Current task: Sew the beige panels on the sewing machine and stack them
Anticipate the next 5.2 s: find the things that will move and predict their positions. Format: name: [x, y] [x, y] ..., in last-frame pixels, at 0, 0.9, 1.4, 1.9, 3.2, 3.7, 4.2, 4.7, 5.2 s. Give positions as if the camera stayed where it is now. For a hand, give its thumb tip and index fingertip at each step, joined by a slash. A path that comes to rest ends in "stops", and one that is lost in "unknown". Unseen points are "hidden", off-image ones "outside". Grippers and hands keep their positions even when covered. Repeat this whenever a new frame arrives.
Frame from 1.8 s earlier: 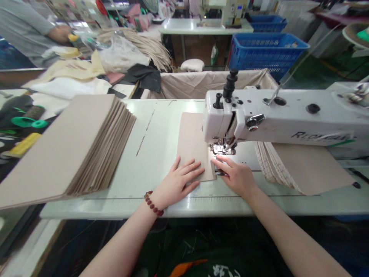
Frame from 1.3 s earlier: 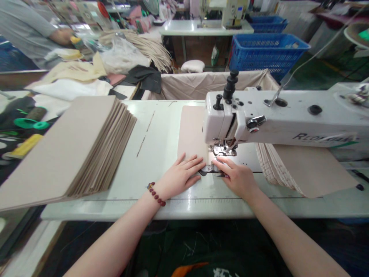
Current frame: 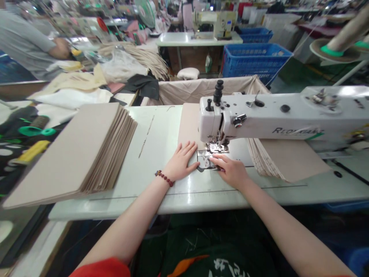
beige fabric panel: [191, 128] [181, 193] [181, 194] [183, 195] [78, 146] [71, 150] stops
beige fabric panel: [291, 156] [291, 156] [291, 156] [291, 156] hidden [287, 152] [237, 229] [184, 201] [192, 196]
thread snips: [220, 168] [250, 217] [236, 214] [234, 213] hidden [324, 178] [275, 209] [234, 165] [213, 166]
left hand: [199, 163]/[199, 145] [176, 195]/[187, 183] [222, 213]/[222, 214] [226, 233]/[224, 233] [78, 134]/[47, 131] [162, 162]/[160, 141] [243, 204]/[239, 184] [179, 186]/[169, 163] [193, 183]/[195, 164]
right hand: [219, 168]/[210, 159] [243, 217]/[243, 215] [234, 220]/[235, 220] [234, 218]/[235, 223] unknown

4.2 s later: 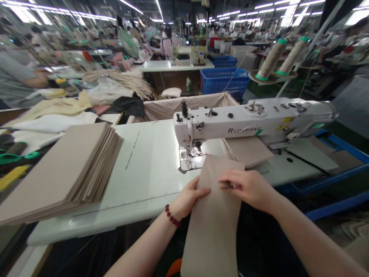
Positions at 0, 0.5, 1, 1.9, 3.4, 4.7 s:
beige fabric panel: [214, 215] [170, 203] [178, 198] [182, 194] [179, 164] [173, 140]
thread snips: [229, 185] [207, 163] [193, 167] [193, 166] [193, 168] [197, 168]
left hand: [211, 188]/[211, 176] [163, 187]/[153, 169] [176, 184]/[177, 167] [180, 179]/[180, 163] unknown
right hand: [223, 189]/[217, 184] [209, 162]/[206, 157] [197, 168]/[188, 159] stops

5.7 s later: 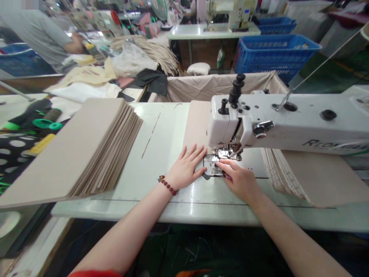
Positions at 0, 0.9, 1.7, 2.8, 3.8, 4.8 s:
beige fabric panel: hidden [177, 167] [189, 197] outside outside outside
thread snips: [225, 175] [225, 176] [267, 245] outside outside outside
right hand: [226, 174]/[217, 163] [229, 182]/[220, 171] [263, 246]/[260, 239] outside outside outside

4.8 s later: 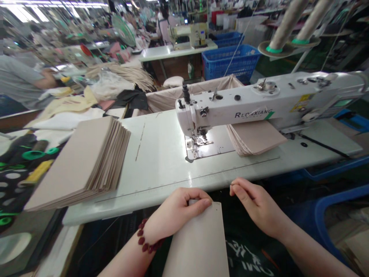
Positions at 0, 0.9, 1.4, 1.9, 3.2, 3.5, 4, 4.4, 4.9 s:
beige fabric panel: [197, 246] [108, 181] [79, 159] [74, 161] stops
beige fabric panel: [258, 136] [258, 136] [258, 136] [256, 137] [187, 200] [186, 179] [189, 183] [189, 182] [189, 178]
thread snips: [236, 190] [214, 164] [219, 179] [266, 154] [198, 157] stops
right hand: [231, 192]/[232, 203] [201, 169]/[198, 161] [208, 181]/[206, 177] [255, 155]/[256, 142] [201, 157]/[193, 148] stops

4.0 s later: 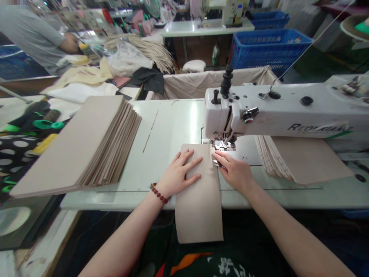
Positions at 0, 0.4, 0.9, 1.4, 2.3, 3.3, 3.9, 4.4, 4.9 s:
beige fabric panel: [198, 190] [199, 189] [199, 185] [197, 173] [197, 148] [194, 125] [194, 122] [196, 124] [179, 158]
thread snips: [218, 163] [218, 163] [219, 164] [218, 164] [220, 165] [222, 166] [222, 166] [222, 165] [225, 169]
right hand: [223, 166]/[214, 154] [223, 166]/[214, 154] [222, 166]/[213, 154] [223, 166]/[213, 155] [223, 167]/[213, 155] [223, 166]/[214, 155] [223, 166]/[214, 156] [223, 165]/[214, 156] [229, 171]/[219, 163]

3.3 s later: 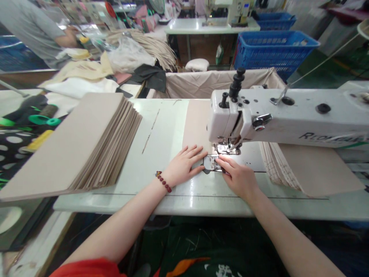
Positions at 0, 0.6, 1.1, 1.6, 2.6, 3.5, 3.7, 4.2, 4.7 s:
beige fabric panel: [198, 128] [198, 125] [199, 127] [180, 160] [186, 199] [185, 200] [184, 200] [185, 199] [184, 195]
thread snips: [225, 172] [225, 171] [224, 170] [229, 176] [238, 228] [240, 217] [236, 211] [233, 206] [251, 222]
left hand: [205, 168]/[209, 153] [204, 164]/[207, 147] [205, 165]/[204, 144] [186, 161]/[181, 148] [232, 226]/[230, 226] [220, 205]/[222, 203] [220, 203]/[220, 201] [222, 207]/[222, 205] [227, 223]/[227, 223]
right hand: [225, 171]/[216, 160] [225, 171]/[216, 160] [225, 171]/[217, 160] [232, 178]/[222, 168] [237, 236]/[238, 235] [236, 223]/[237, 222] [231, 214]/[232, 212] [230, 212]/[231, 210] [240, 221]/[234, 221]

